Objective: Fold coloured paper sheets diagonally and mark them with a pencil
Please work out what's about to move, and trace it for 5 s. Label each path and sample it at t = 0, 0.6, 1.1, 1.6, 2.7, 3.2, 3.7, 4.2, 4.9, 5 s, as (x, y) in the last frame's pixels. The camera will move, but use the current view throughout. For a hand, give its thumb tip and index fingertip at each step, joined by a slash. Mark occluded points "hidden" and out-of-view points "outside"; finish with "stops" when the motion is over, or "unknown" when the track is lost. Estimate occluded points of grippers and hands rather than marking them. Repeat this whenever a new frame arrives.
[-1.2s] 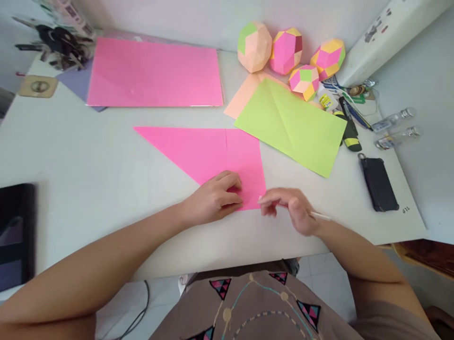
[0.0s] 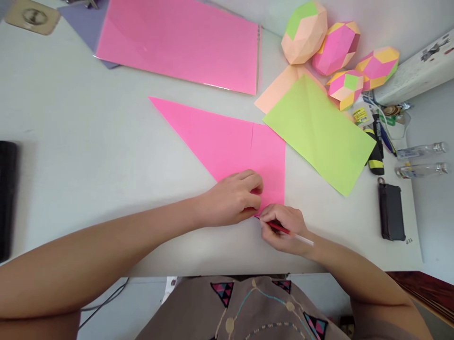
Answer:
large pink paper sheet: (235, 152) (235, 153) (235, 153) (235, 153) (256, 180) (246, 184) (248, 189) (257, 198) (303, 199) (304, 204)
red and white pencil: (285, 231) (285, 231) (284, 231) (285, 231) (289, 213) (289, 213) (289, 218) (303, 223) (390, 197) (394, 198)
left hand: (258, 205)/(251, 213) (257, 206)/(250, 212) (257, 206)/(250, 212) (257, 206)/(250, 213) (241, 145)/(243, 155) (238, 168)/(231, 137) (238, 168)/(231, 132) (239, 158)/(235, 139) (248, 245)/(248, 241) (256, 262)/(259, 237)
right hand: (267, 224)/(265, 227) (267, 223)/(265, 227) (266, 223)/(265, 227) (266, 223)/(266, 227) (274, 213)/(272, 188) (274, 220)/(273, 186) (273, 222)/(272, 189) (292, 219)/(282, 206) (387, 181)/(376, 174) (393, 181)/(385, 172)

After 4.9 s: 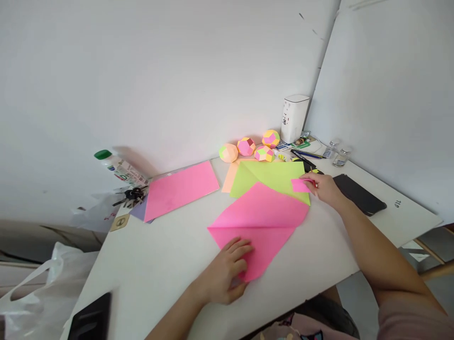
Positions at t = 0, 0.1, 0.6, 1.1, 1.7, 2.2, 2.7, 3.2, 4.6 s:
large pink paper sheet: (260, 225) (257, 228) (260, 230) (270, 242) (275, 250) (268, 245) (266, 242) stops
red and white pencil: (316, 187) (317, 187) (353, 180) (319, 185) (248, 219) (243, 224) (240, 225) (244, 228) (245, 228)
small pink paper square: (300, 185) (301, 182) (323, 171) (297, 184) (235, 226) (229, 230) (227, 231) stops
left hand: (247, 283)/(246, 279) (252, 290)/(250, 270) (249, 242)/(249, 225) (260, 264)/(260, 232) (256, 266)/(242, 237) (252, 259)/(241, 236) (247, 254)/(237, 236) (249, 255)/(237, 233) (250, 256)/(237, 232)
right hand: (303, 181)/(299, 180) (305, 179)/(300, 177) (332, 174)/(337, 169) (302, 179)/(305, 178) (237, 221)/(237, 221) (234, 228)/(229, 226) (238, 227)/(228, 231) (239, 233)/(232, 232) (241, 232)/(232, 231)

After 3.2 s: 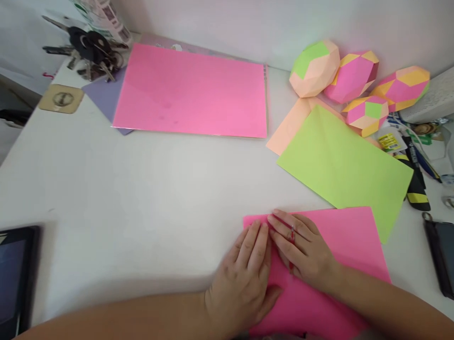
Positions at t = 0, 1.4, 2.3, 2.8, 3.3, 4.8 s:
left hand: (281, 284)/(273, 237) (282, 285)/(273, 235) (235, 230)/(231, 249) (239, 228)/(232, 248) (242, 229)/(232, 249) (249, 260)/(251, 245)

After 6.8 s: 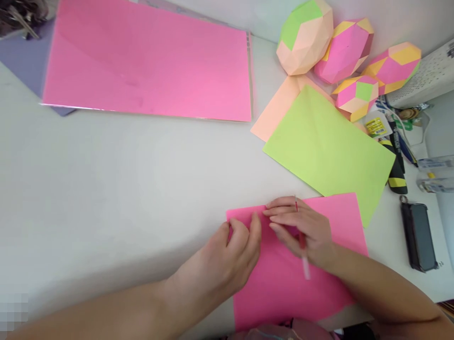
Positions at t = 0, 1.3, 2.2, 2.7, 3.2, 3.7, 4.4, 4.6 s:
large pink paper sheet: (297, 264) (297, 264) (297, 264) (297, 264) (310, 275) (301, 288) (301, 284) (296, 271)
red and white pencil: (302, 238) (304, 220) (302, 221) (302, 220) (311, 205) (303, 283) (312, 252) (313, 247)
small pink paper square: (245, 219) (246, 218) (245, 218) (245, 217) (247, 220) (280, 245) (287, 231) (283, 224)
left hand: (245, 248)/(255, 231) (247, 249)/(256, 233) (246, 249)/(257, 234) (244, 249)/(256, 234) (245, 247)/(259, 230) (269, 280)/(281, 247) (276, 258)/(290, 242) (276, 260)/(286, 235)
right hand: (276, 224)/(270, 225) (273, 211)/(279, 217) (273, 211)/(277, 217) (273, 210)/(277, 218) (283, 191)/(283, 196) (282, 277)/(285, 252) (305, 242)/(292, 235) (303, 241)/(290, 232)

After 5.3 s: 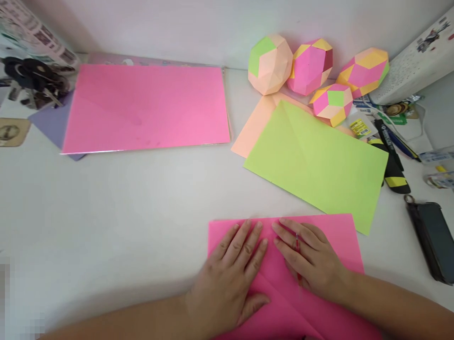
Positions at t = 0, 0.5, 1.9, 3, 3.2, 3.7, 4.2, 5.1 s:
red and white pencil: (298, 257) (299, 256) (301, 261) (349, 242) (327, 230) (321, 237) stops
left hand: (270, 299)/(268, 241) (270, 299)/(267, 243) (268, 295)/(266, 243) (271, 270)/(274, 253) stops
right hand: (289, 256)/(273, 243) (291, 255)/(275, 246) (291, 254)/(278, 248) (321, 225)/(292, 223) (301, 216)/(284, 224) (288, 224)/(296, 230) stops

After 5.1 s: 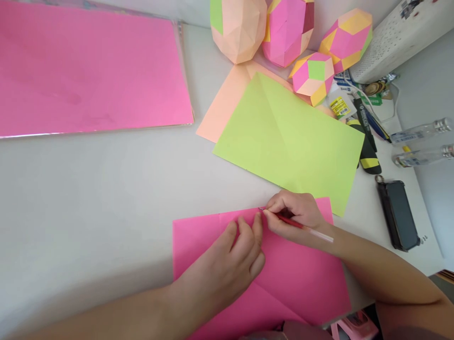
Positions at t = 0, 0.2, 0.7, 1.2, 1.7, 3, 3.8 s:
large pink paper sheet: (265, 274) (265, 274) (267, 269) (260, 270) (264, 276) (253, 218) (249, 225)
red and white pencil: (297, 225) (297, 225) (310, 208) (387, 218) (335, 215) (278, 247) (213, 297)
small pink paper square: (240, 218) (240, 218) hidden hidden hidden hidden (170, 261)
left hand: (250, 263)/(254, 242) (250, 263)/(254, 242) (270, 321)/(275, 266) (248, 316)/(273, 295) outside/(282, 314) (208, 303)/(231, 271) (158, 277)/(180, 264)
right hand: (266, 212)/(274, 221) (267, 212)/(273, 221) (279, 196)/(288, 202) (390, 200)/(353, 192) (308, 229)/(316, 203) (265, 253)/(257, 230) (197, 304)/(191, 295)

